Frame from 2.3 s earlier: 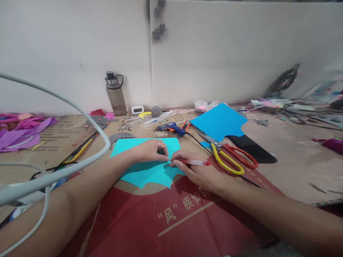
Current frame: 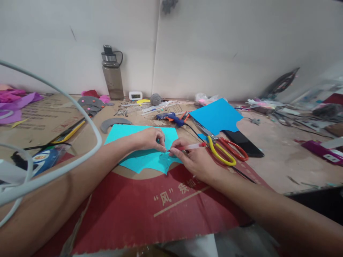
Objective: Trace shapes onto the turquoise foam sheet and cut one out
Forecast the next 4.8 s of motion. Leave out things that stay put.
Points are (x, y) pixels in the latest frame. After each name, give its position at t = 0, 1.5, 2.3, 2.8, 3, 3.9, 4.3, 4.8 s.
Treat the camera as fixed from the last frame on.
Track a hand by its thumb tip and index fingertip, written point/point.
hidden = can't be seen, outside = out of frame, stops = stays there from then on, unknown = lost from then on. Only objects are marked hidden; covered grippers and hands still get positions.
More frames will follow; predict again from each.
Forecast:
red and clear pen: (189, 147) (187, 140) (186, 145) (185, 145) (186, 145) (181, 148) (190, 141) (187, 143)
right hand: (172, 149)/(171, 151) (171, 142)/(171, 145) (170, 148)/(170, 153) (170, 148)/(170, 152) (170, 149)/(171, 152) (165, 152)/(165, 155) (174, 143)/(175, 146) (172, 147)/(172, 151)

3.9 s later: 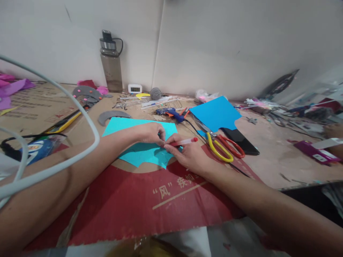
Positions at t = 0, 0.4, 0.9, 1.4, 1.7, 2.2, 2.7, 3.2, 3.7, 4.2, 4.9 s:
red and clear pen: (181, 143) (191, 136) (187, 138) (191, 141) (184, 148) (184, 149) (184, 149) (184, 148) (189, 145) (183, 139) (182, 140)
small turquoise shape template: hidden hidden hidden (171, 146) (169, 142) (167, 141) (168, 142) (167, 144) (163, 146) hidden hidden
left hand: (163, 146)/(163, 143) (166, 146)/(163, 144) (165, 144)/(162, 143) (164, 146)/(162, 144) (164, 145)/(162, 144) (162, 137)/(164, 137) (158, 137)/(166, 144) (156, 139)/(164, 148) (152, 138)/(162, 148) stops
right hand: (165, 146)/(165, 149) (175, 137)/(175, 141) (172, 142)/(171, 146) (175, 136)/(174, 137) (170, 146)/(171, 140) (170, 146)/(172, 140) (170, 146)/(172, 141) (170, 146)/(173, 141) (169, 146)/(169, 146) (167, 143)/(169, 146) (166, 144)/(168, 146)

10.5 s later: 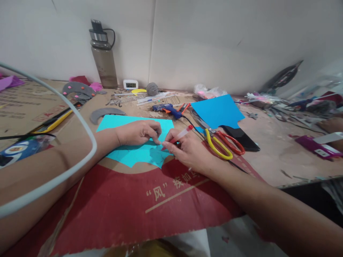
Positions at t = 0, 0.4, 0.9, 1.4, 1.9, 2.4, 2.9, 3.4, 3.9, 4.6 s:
red and clear pen: (178, 136) (179, 136) (182, 134) (182, 133) (195, 123) (193, 121) (199, 116) (198, 120) (192, 118) (171, 125)
small turquoise shape template: (159, 146) (160, 147) (160, 147) (161, 146) hidden hidden hidden hidden hidden (161, 126)
left hand: (147, 136)/(158, 146) (148, 136)/(157, 146) (149, 136)/(159, 146) (151, 136)/(159, 145) (151, 132)/(158, 135) (156, 134)/(160, 131) (156, 134)/(158, 129) (152, 118)/(152, 110) (150, 119)/(150, 113) (151, 121)/(152, 114)
right hand: (163, 142)/(167, 148) (164, 142)/(168, 148) (166, 141)/(170, 147) (168, 140)/(171, 145) (177, 124)/(180, 131) (178, 122)/(179, 129) (185, 115)/(185, 122) (189, 113)/(182, 113) (188, 112)/(181, 119) (164, 124)/(164, 122)

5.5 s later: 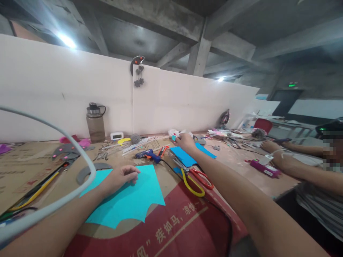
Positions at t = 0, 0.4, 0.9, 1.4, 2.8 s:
turquoise foam sheet: (126, 196) (126, 196) (126, 196) (126, 196) (108, 166)
left hand: (139, 174)/(139, 174) (138, 175)/(139, 177) (139, 175)/(139, 178) (135, 165)/(135, 166) (105, 147)/(101, 147)
right hand: (176, 139)/(177, 136) (178, 139)/(180, 136) (182, 139)/(184, 136) (169, 149)/(169, 152) (164, 177)/(161, 178)

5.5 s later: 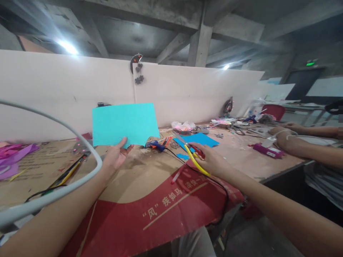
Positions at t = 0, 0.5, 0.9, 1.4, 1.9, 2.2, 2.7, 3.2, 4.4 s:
turquoise foam sheet: hidden (125, 124) (126, 125) (127, 123) (128, 122) (138, 134) (114, 115) (121, 116) (129, 120)
scissors with yellow and red handles: (192, 153) (182, 147) (177, 153) (180, 150) (189, 144) (190, 143) (172, 155) (170, 159) (170, 160)
right hand: (194, 156)/(189, 144) (175, 152)/(174, 140) (168, 154)/(168, 151) (171, 152)/(172, 150) (180, 143)/(179, 139) (180, 140)/(180, 137) (161, 156)/(163, 152) (160, 161)/(162, 161) (159, 161)/(161, 162)

